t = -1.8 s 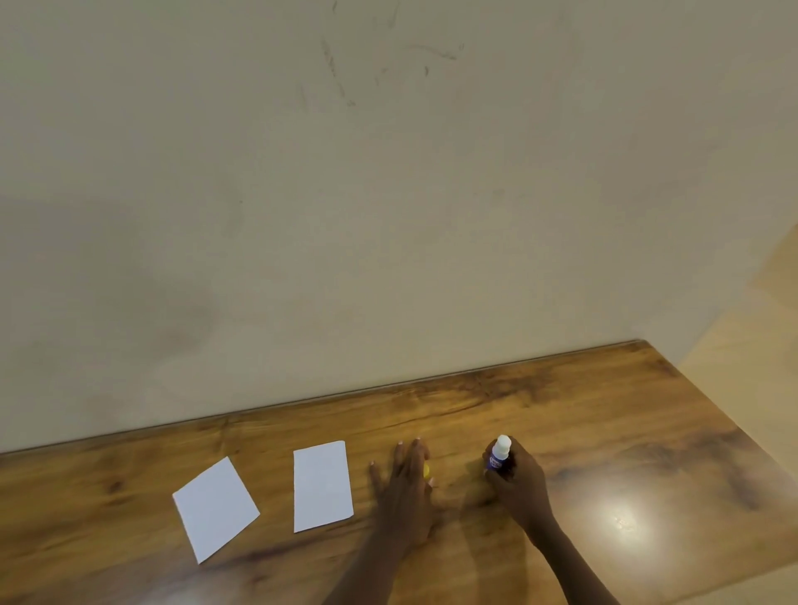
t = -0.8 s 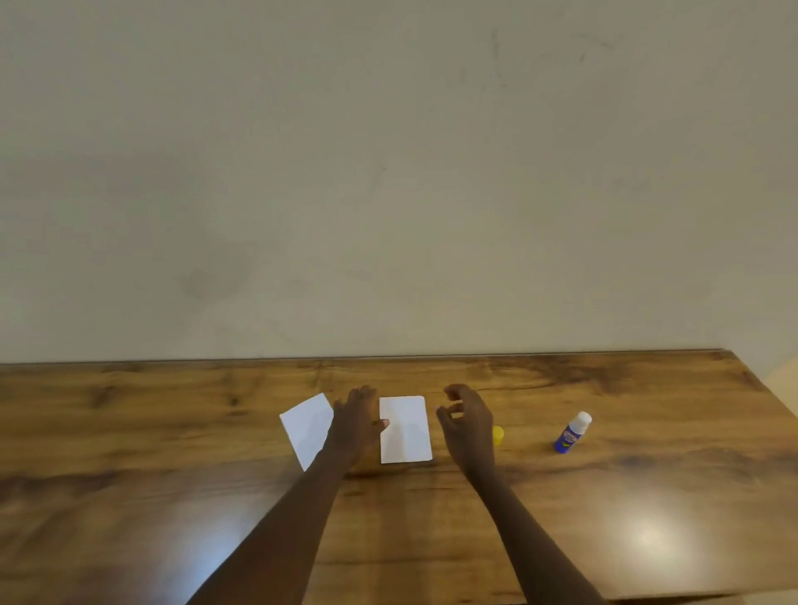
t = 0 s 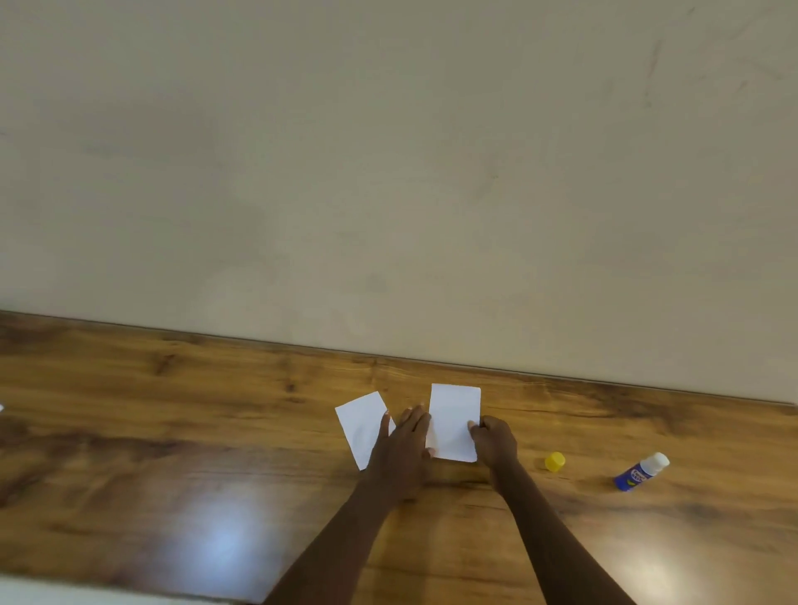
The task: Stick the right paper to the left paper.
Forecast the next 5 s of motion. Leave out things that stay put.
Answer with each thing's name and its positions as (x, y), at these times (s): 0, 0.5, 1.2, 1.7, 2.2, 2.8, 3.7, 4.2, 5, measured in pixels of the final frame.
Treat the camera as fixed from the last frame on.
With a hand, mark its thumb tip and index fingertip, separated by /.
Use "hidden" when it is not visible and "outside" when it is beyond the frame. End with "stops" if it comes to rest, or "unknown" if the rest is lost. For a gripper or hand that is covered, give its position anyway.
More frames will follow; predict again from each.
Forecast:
white paper sheet: (454, 422) (384, 415) (406, 431) (410, 437) (405, 441) (398, 443) stops
left hand: (432, 438)/(428, 399) (333, 436)/(324, 403) (370, 463)/(355, 419) (391, 472)/(366, 421) (393, 468)/(354, 416) (392, 470)/(355, 416) (387, 464)/(373, 425) stops
right hand: (470, 421)/(470, 426) (405, 409)/(401, 417) (426, 426)/(423, 432) (432, 431)/(429, 430) (427, 435)/(424, 436) (419, 433)/(419, 438) (412, 431)/(418, 433) (417, 433)/(435, 428) (417, 438)/(411, 400)

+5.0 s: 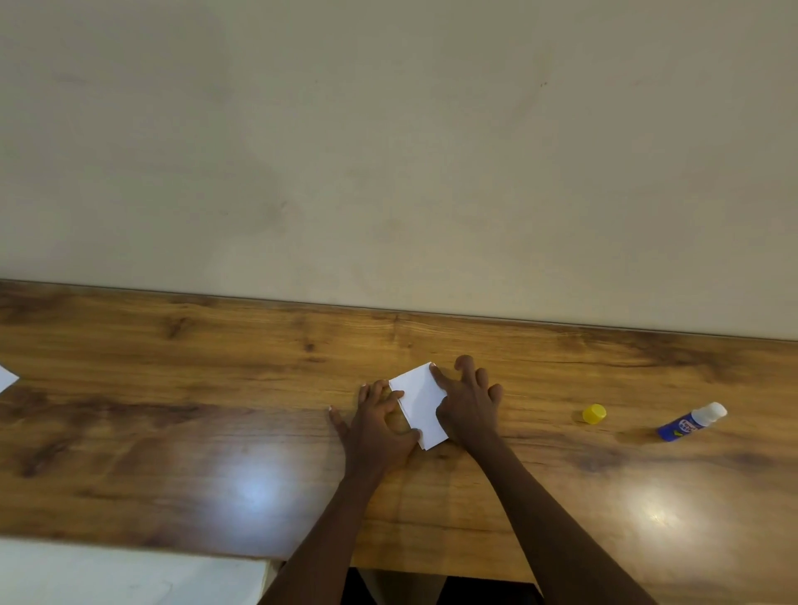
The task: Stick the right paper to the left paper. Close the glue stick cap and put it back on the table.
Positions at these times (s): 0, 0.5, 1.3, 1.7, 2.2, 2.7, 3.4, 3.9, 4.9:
white paper sheet: (420, 403) (420, 403) (420, 403) (420, 403) (428, 404) (460, 374) (481, 382) stops
blue glue stick: (691, 423) (691, 423) (691, 423) (691, 423) (691, 423) (691, 423) (691, 423) (691, 423) (686, 325)
yellow glue cap: (594, 414) (594, 414) (594, 414) (594, 414) (594, 414) (594, 414) (594, 414) (594, 414) (577, 296)
left hand: (419, 423)/(399, 384) (420, 421)/(399, 382) (401, 400)/(394, 381) (400, 399)/(390, 377) (402, 400)/(391, 375) (408, 398)/(390, 360) (442, 402)/(404, 359) (594, 422)/(570, 369) (587, 296)/(581, 257)
right hand: (446, 394)/(438, 356) (459, 457)/(458, 434) (424, 469)/(420, 457) (436, 412)/(468, 385) (438, 409)/(452, 407) (464, 382)/(473, 388) (509, 389)/(520, 376) (685, 413)/(774, 391) (663, 327)/(664, 314)

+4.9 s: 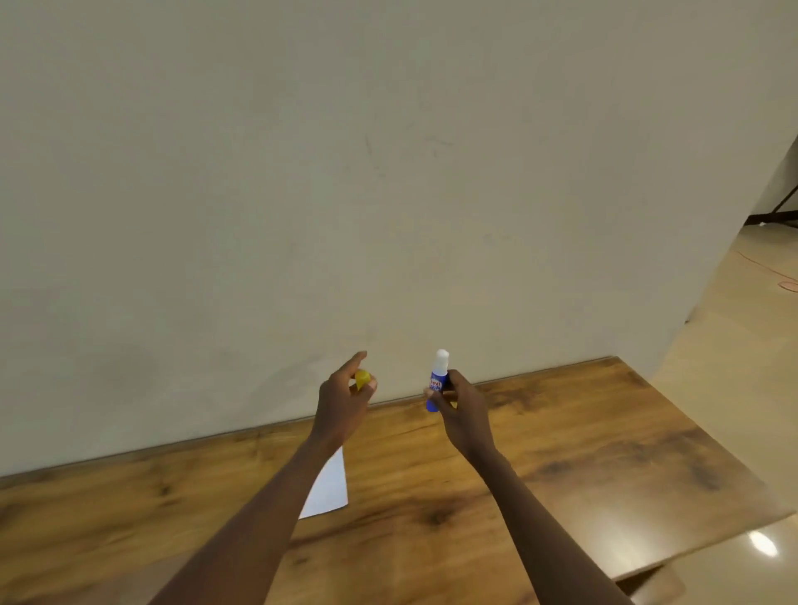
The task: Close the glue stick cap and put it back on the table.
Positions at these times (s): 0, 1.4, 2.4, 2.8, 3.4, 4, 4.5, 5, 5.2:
blue glue stick: (438, 379) (127, 147) (158, 143) (165, 146) (168, 148) (169, 151) (162, 143) stops
yellow glue cap: (362, 378) (29, 129) hidden hidden hidden hidden hidden hidden hidden
left hand: (367, 376)/(362, 348) (85, 94)/(128, 89) (111, 90)/(157, 95) (113, 95)/(161, 95) (116, 90)/(165, 87) (117, 90)/(171, 91) (113, 90)/(165, 95) (116, 89)/(171, 98) (104, 88)/(166, 97)
right hand: (424, 384)/(428, 374) (200, 177)/(140, 237) (203, 175)/(170, 185) (216, 170)/(175, 196) (227, 164)/(173, 196) (226, 169)/(168, 203) (200, 174)/(184, 187) (203, 181)/(176, 189) (199, 174)/(181, 185)

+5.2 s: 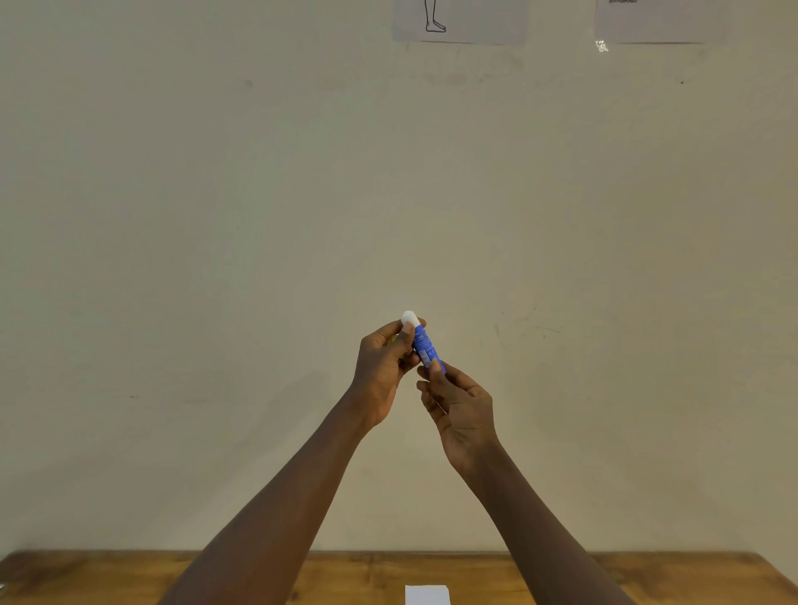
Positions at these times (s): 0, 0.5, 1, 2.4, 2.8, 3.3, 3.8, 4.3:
blue glue stick: (424, 346) (428, 350) (430, 349) (432, 336) (448, 317) (422, 323) (413, 316) (430, 322)
yellow glue cap: hidden hidden hidden (396, 335) (397, 310) (399, 291) (402, 284) (419, 289)
left hand: (410, 322)/(425, 322) (417, 329)/(433, 328) (415, 323)/(434, 325) (412, 317)/(427, 312) (393, 303)/(397, 286) (397, 289)/(411, 274) (400, 273)/(418, 272) (423, 282)/(438, 274)
right hand: (439, 359)/(423, 361) (440, 368)/(438, 364) (449, 363)/(431, 369) (430, 365)/(445, 357) (445, 345)/(460, 344) (429, 349)/(445, 347) (414, 341)/(425, 342) (431, 345)/(443, 350)

